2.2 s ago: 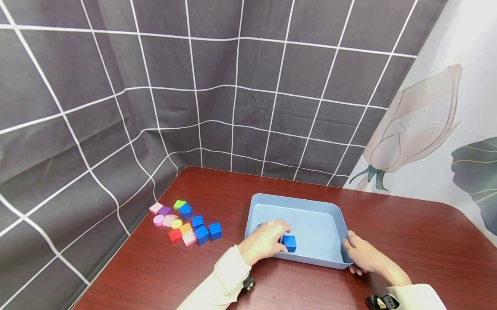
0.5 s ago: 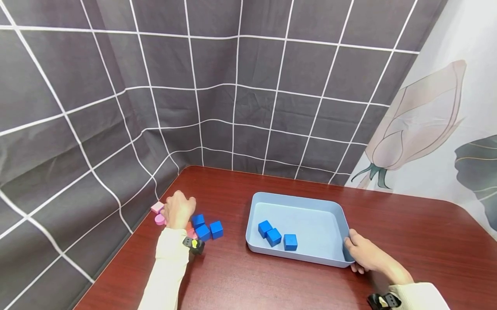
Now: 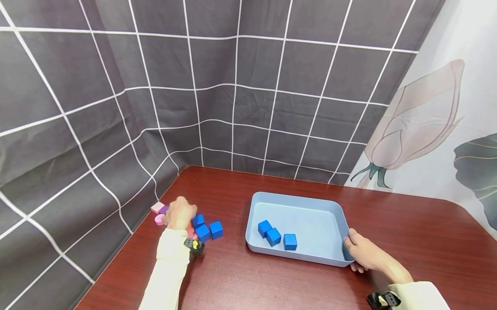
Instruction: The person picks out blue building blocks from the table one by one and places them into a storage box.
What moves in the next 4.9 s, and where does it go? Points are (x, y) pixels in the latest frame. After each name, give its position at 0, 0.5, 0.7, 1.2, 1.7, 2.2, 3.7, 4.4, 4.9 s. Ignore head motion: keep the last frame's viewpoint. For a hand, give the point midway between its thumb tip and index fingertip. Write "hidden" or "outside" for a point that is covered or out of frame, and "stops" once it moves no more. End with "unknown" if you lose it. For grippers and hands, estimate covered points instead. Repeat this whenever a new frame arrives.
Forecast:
blue cube block: hidden (191, 206) (191, 205) (198, 198) (218, 196) (228, 198) (256, 204) (274, 215) (282, 226)
left hand: (193, 211) (195, 209) (194, 210) (202, 203) (223, 195) (234, 197) (260, 203) (279, 214) (286, 225)

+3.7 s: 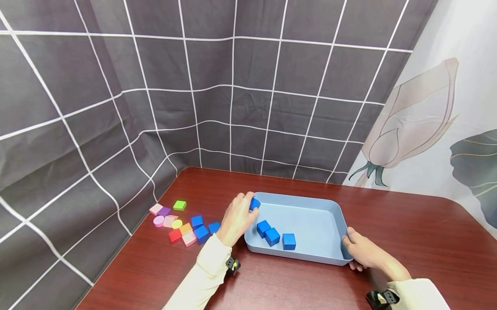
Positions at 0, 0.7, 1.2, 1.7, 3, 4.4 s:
blue cube block: (254, 204) (272, 215) (281, 226) stops
left hand: (259, 203) (278, 214) (285, 224) (285, 227) (277, 216) (210, 217)

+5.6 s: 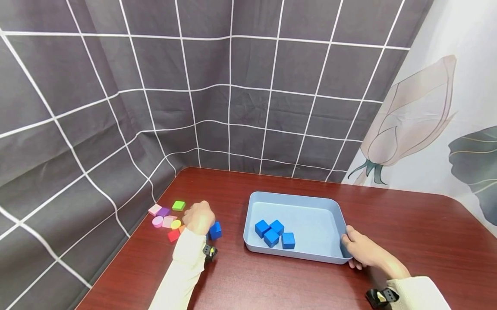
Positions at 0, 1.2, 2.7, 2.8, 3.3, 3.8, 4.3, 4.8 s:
blue cube block: hidden (222, 205) (262, 207) (266, 209) (288, 226) (298, 235) stops
left hand: (211, 218) (224, 207) (267, 207) (271, 209) (293, 226) (304, 235) (311, 240) (306, 240)

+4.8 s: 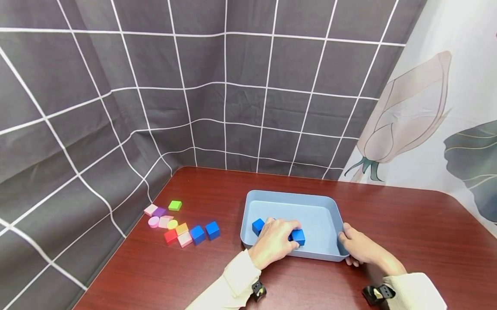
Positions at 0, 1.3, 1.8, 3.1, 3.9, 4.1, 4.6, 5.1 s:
left hand: (303, 239) (298, 241) (298, 235) (221, 231) (219, 234) (219, 233) (217, 237) (219, 230)

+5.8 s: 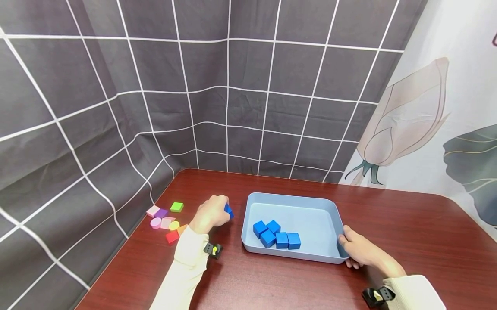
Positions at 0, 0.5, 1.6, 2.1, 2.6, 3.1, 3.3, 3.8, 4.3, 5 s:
blue cube block: (228, 212) (236, 204) (264, 211) (277, 219) (282, 223) (284, 223) (285, 224) (287, 227) (287, 230) (285, 232)
left hand: (231, 215) (240, 203) (269, 210) (282, 219) (288, 223) (288, 224) (290, 225) (292, 227) (286, 235) (286, 228)

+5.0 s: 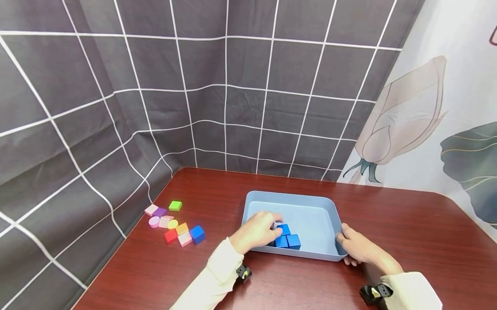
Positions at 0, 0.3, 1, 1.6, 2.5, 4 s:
blue cube block: (197, 234) (197, 234) (197, 234) (199, 233) (234, 202) (253, 211)
left hand: (284, 226) (249, 216) (198, 235) (204, 236) (240, 205) (257, 215)

